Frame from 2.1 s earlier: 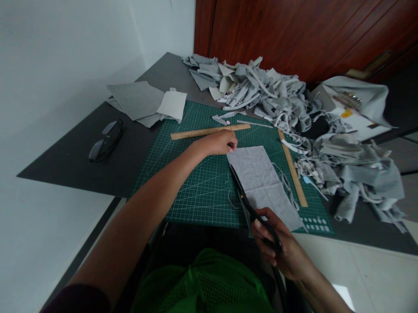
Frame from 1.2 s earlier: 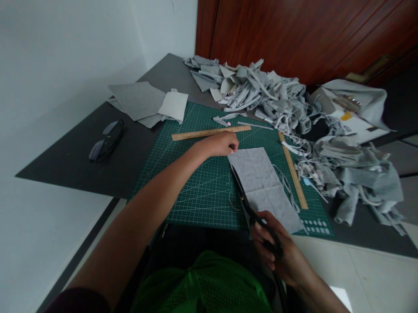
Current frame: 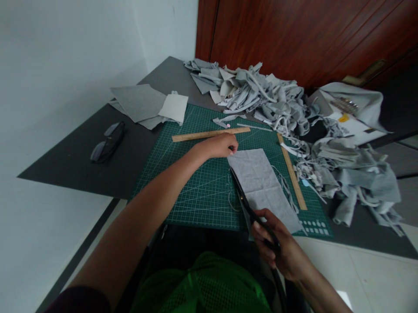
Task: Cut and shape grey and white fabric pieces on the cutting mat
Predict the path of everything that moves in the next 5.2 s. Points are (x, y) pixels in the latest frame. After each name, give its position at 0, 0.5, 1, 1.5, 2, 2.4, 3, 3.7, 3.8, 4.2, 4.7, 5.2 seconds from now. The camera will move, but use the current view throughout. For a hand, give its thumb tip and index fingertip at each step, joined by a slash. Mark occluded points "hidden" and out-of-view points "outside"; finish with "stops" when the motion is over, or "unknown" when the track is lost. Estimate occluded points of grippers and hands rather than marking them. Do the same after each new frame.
black scissors: (252, 215) (266, 228) (268, 228) (265, 224) (283, 210) (284, 201) (292, 201) (301, 203) (302, 203) (306, 202) (310, 171) (292, 139)
grey rectangular fabric piece: (264, 190) (265, 190) (267, 190) (267, 192) (262, 195) (260, 191) (261, 192) (264, 195) (263, 191) (251, 180) (243, 170) (245, 169)
left hand: (231, 153)/(233, 157) (233, 151)/(235, 153) (231, 146)/(232, 150) (233, 160)/(234, 157) (262, 180)/(258, 167) (271, 207)/(264, 177) (186, 159)/(178, 144) (249, 188)/(254, 168) (252, 184)/(254, 164) (238, 174)/(242, 153) (233, 149)/(235, 139) (237, 166)/(238, 157)
right hand: (256, 223)/(254, 221) (279, 247)/(270, 239) (282, 244)/(272, 239) (279, 239)/(270, 233) (290, 220)/(286, 219) (288, 208)/(283, 211) (288, 207)/(284, 211) (302, 208)/(289, 206) (301, 207)/(289, 206) (309, 204)/(301, 208) (309, 176)/(311, 177) (283, 149)/(292, 143)

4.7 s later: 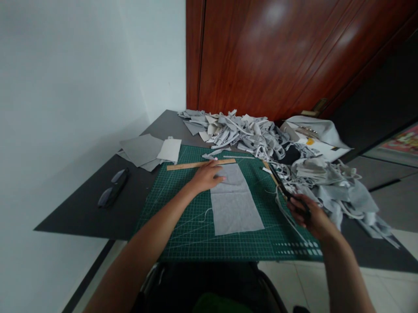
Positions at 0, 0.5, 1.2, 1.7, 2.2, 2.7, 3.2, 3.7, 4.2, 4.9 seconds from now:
black scissors: (286, 193) (271, 164) (274, 168) (280, 172) stops
grey rectangular fabric piece: (233, 197) (234, 197) (234, 197) (235, 199) (232, 198) (229, 197) (231, 198) (238, 180) (228, 188) (224, 190)
left hand: (224, 179)/(224, 170) (228, 194)/(228, 186) (226, 193)/(225, 186) (221, 199)/(220, 188) (218, 200)/(221, 175) (214, 194)/(216, 174) (213, 193)/(212, 186) (222, 167)/(214, 168) (225, 165)/(220, 169) (220, 157)/(225, 163)
right hand: (289, 197)/(293, 197) (269, 173)/(275, 166) (275, 177)/(273, 173) (242, 187)/(239, 183) (246, 185)/(245, 176) (250, 178)/(248, 176) (241, 190)/(240, 188) (255, 169)/(253, 174) (235, 190)/(235, 173) (223, 212)/(221, 189)

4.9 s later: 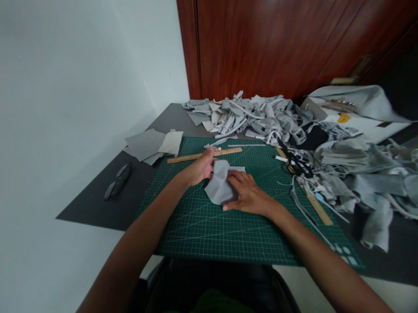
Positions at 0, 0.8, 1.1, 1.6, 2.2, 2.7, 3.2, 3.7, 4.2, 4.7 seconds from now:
grey rectangular fabric piece: (221, 183) (241, 177) (241, 177) (247, 175) (239, 176) (237, 187) (239, 186) (231, 173) (228, 163) (236, 164)
left hand: (216, 146)/(225, 152) (207, 173)/(206, 175) (175, 150)/(174, 151) (172, 147)/(163, 144) (231, 167)/(229, 165) (235, 163)/(231, 154) (236, 165)/(235, 161) (227, 154)/(224, 156) (218, 145)/(212, 148) (218, 147)/(213, 149)
right hand: (224, 207)/(222, 181) (237, 179)/(236, 184) (236, 179)/(234, 183) (238, 179)/(239, 179) (254, 159)/(237, 171) (238, 177)/(240, 165) (240, 173)/(241, 170) (240, 177)/(243, 176) (251, 159)/(255, 161) (256, 158)/(263, 160)

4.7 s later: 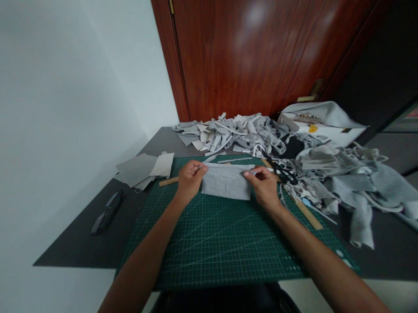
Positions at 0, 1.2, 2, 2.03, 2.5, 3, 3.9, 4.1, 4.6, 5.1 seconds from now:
grey rectangular fabric piece: (226, 181) (226, 181) (230, 179) (230, 179) (233, 181) (231, 183) (227, 205) (226, 207) (219, 206) (214, 202)
left hand: (208, 167)/(203, 168) (208, 167)/(201, 157) (212, 169)/(209, 166) (212, 169)/(209, 166) (215, 173)/(209, 174) (214, 168)/(208, 174) (224, 192)/(219, 170) (231, 198)/(224, 196) (221, 189)/(215, 196) (207, 182)/(206, 179)
right hand: (243, 172)/(250, 174) (248, 170)/(256, 164) (254, 167)/(253, 166) (254, 167)/(253, 166) (257, 167)/(257, 167) (256, 168)/(255, 169) (236, 182)/(233, 184) (235, 184)/(231, 186) (238, 178)/(236, 171) (224, 186)/(218, 193)

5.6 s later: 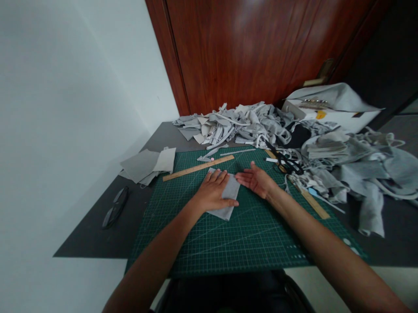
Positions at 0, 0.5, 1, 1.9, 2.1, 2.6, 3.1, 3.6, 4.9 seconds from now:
grey rectangular fabric piece: (225, 195) (222, 203) (223, 189) (225, 190) (224, 196) (225, 191) (225, 192) (238, 207) (236, 205)
left hand: (238, 204)/(230, 176) (235, 196)/(229, 175) (226, 194)/(229, 174) (231, 201)/(229, 175) (235, 203)/(229, 175) (236, 205)/(230, 173) (236, 205)/(229, 173) (254, 207)/(233, 180) (224, 187)/(221, 182)
right hand: (250, 160)/(245, 169) (237, 168)/(231, 178) (226, 188)/(222, 199) (228, 201)/(227, 206) (232, 182)/(232, 191) (243, 166)/(245, 172) (235, 168)/(236, 172) (236, 180)/(236, 176) (238, 179)/(239, 175)

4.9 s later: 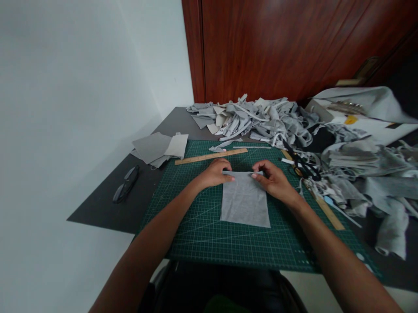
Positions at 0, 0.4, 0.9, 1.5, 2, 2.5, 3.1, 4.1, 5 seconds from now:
grey rectangular fabric piece: (245, 199) (247, 190) (248, 197) (250, 198) (250, 198) (250, 198) (250, 199) (265, 173) (254, 169)
left hand: (234, 180)/(232, 174) (241, 170)/(237, 164) (252, 177)/(247, 158) (252, 173)/(248, 174) (253, 170)/(251, 174) (253, 171)/(253, 173) (255, 173)/(253, 175) (251, 172)/(244, 175) (231, 158)/(228, 147)
right hand: (253, 173)/(254, 170) (259, 169)/(260, 164) (248, 173)/(246, 174) (251, 171)/(249, 170) (249, 174)/(247, 175) (250, 171)/(251, 172) (252, 172)/(252, 170) (297, 150)/(293, 156) (286, 155)/(283, 160)

